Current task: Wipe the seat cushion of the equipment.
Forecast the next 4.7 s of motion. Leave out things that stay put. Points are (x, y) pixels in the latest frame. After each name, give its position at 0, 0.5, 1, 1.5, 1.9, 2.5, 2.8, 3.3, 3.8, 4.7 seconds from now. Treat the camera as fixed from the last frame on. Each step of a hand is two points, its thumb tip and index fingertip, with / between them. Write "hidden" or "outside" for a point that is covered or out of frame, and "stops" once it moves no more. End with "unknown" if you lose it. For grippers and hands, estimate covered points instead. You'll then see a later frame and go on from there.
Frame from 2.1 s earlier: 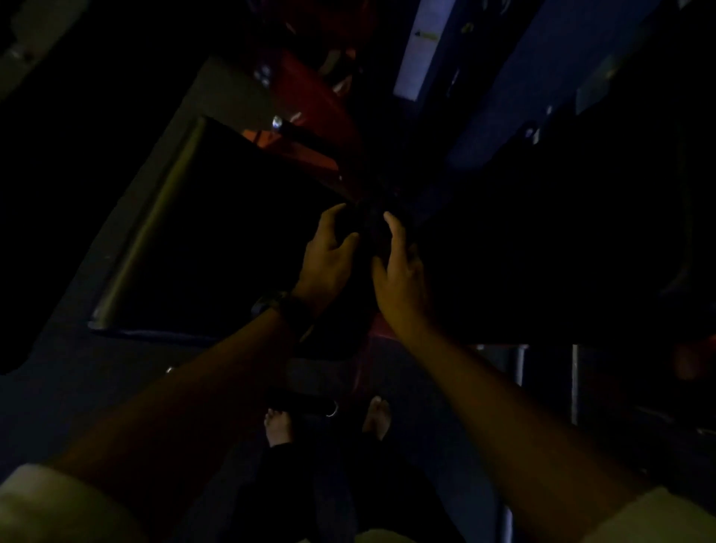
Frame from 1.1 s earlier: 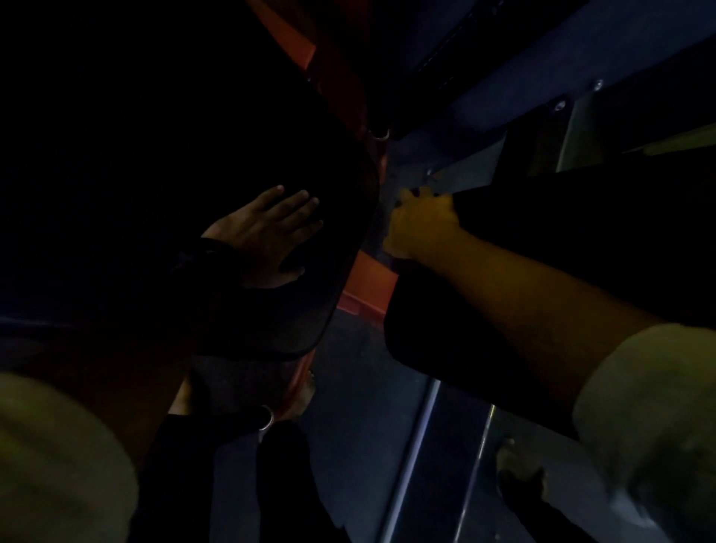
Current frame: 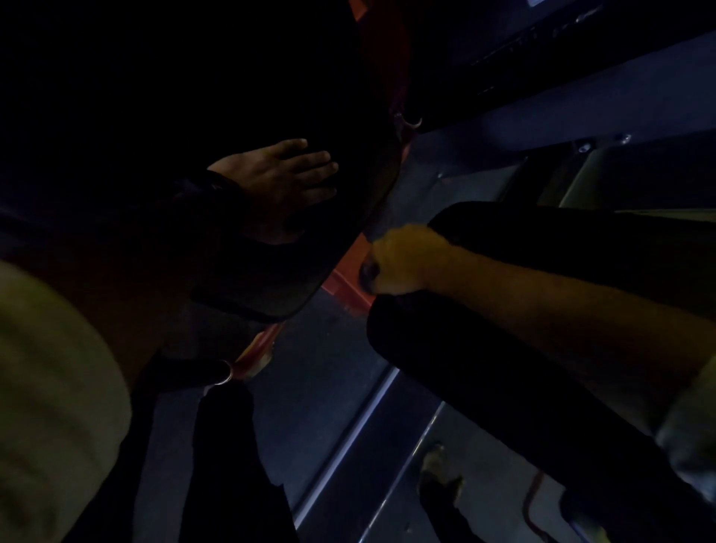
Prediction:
dark blue cleaning cloth: (369, 273) (367, 275) (359, 291) (359, 293) (374, 263) (402, 221) (416, 211) (418, 205) (383, 247) (347, 310)
right hand: (373, 284)/(376, 267) (369, 274)/(371, 255) (353, 301)/(346, 281) (361, 284)/(356, 267) (369, 258)/(372, 241) (398, 226)/(411, 208) (410, 209)/(422, 196) (416, 201)/(427, 189) (393, 232)/(400, 222) (347, 308)/(344, 286)

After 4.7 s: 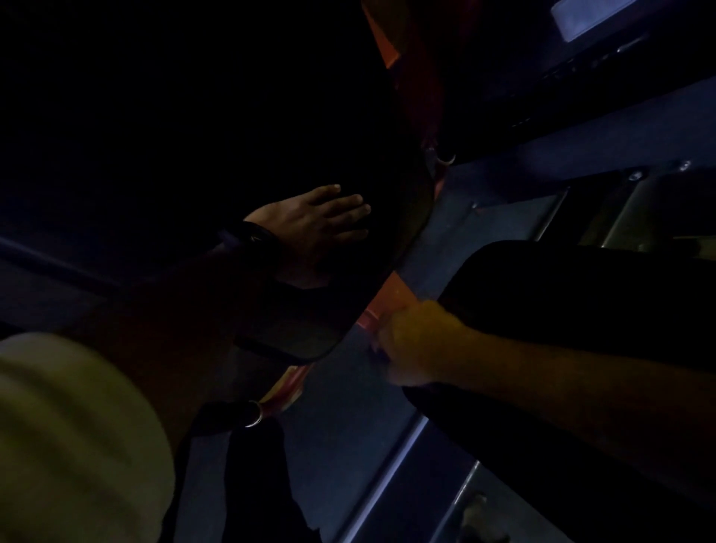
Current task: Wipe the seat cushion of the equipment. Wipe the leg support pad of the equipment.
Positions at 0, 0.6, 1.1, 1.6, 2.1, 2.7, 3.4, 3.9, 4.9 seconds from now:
dark blue cleaning cloth: (379, 354) (377, 361) (411, 287) (446, 249) (423, 281) (389, 277) hidden hidden hidden
left hand: (339, 273)/(371, 221) (340, 273)/(372, 222) (339, 272)/(371, 222) (341, 273)/(371, 221) (338, 275)/(371, 223) (371, 237)/(368, 240) unknown
right hand: (379, 352)/(376, 328) (382, 356)/(381, 333) (412, 288)/(417, 274) (446, 244)/(459, 232) (422, 277)/(427, 268) (397, 294)/(403, 246) unknown

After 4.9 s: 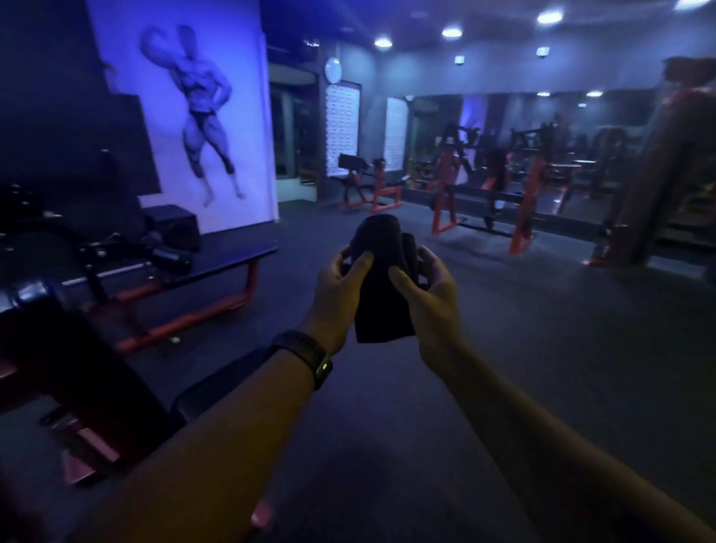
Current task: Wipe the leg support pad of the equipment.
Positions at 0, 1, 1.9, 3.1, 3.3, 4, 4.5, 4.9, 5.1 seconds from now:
dark blue cleaning cloth: (383, 278) (121, 258) (80, 279) (70, 279) (63, 272) (60, 265) (70, 289) (90, 298) (83, 297)
left hand: (367, 254)/(365, 249) (109, 244)/(87, 242) (88, 329)/(36, 278) (97, 325)/(32, 279) (84, 333)/(28, 281) (79, 334)/(22, 283) (83, 329)/(25, 283) (86, 324)/(27, 284) (81, 332)/(29, 283)
right hand: (386, 268)/(403, 249) (123, 244)/(114, 252) (79, 292)/(64, 268) (75, 295)/(59, 266) (69, 279)/(54, 264) (64, 279)/(39, 265) (84, 303)/(69, 279) (84, 307)/(79, 287) (87, 303)/(81, 281)

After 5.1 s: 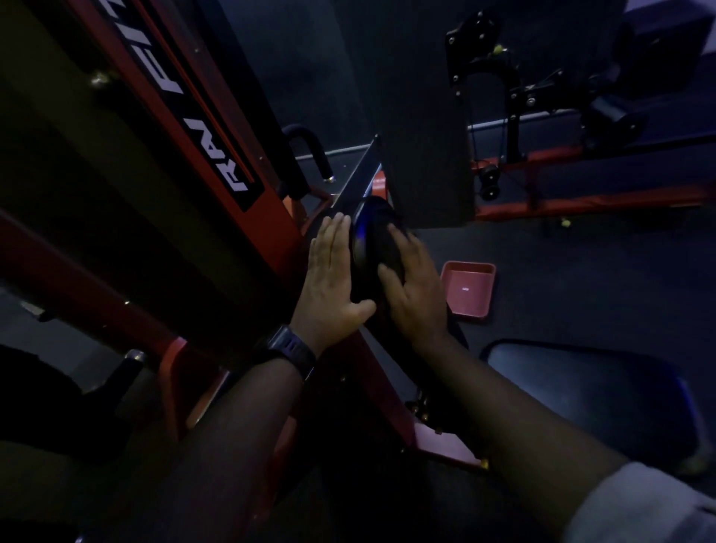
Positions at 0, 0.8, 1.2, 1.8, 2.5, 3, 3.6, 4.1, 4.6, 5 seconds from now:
dark blue cleaning cloth: (389, 249) (371, 216) (372, 199) (391, 209) (392, 274) (403, 226) (413, 232) (406, 235) (406, 275) (406, 268)
left hand: (369, 297)/(345, 219) (369, 294)/(343, 220) (369, 292)/(345, 219) (369, 291)/(344, 219) (372, 296)/(344, 220) (374, 295)/(345, 222) (380, 298)/(344, 221) stops
right hand: (388, 260)/(398, 221) (366, 241)/(363, 201) (376, 203)/(369, 180) (388, 218)/(386, 188) (385, 302)/(381, 254) (389, 237)/(396, 200) (404, 227)/(402, 215) (407, 248)/(410, 225) (393, 280)/(410, 250) (398, 279)/(407, 241)

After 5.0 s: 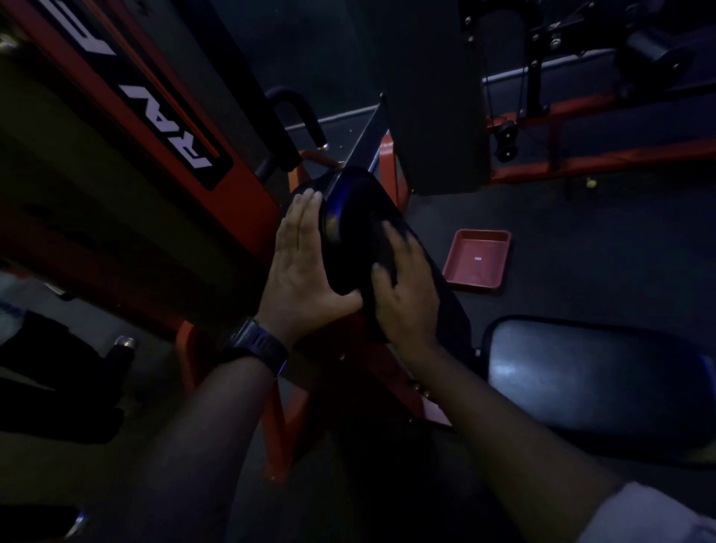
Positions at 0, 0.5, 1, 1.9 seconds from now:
dark blue cleaning cloth: (388, 249) (354, 225) (342, 219) (397, 216)
right hand: (378, 261)/(389, 217) (350, 236)/(353, 191) (340, 253)/(333, 203) (391, 226)/(408, 199)

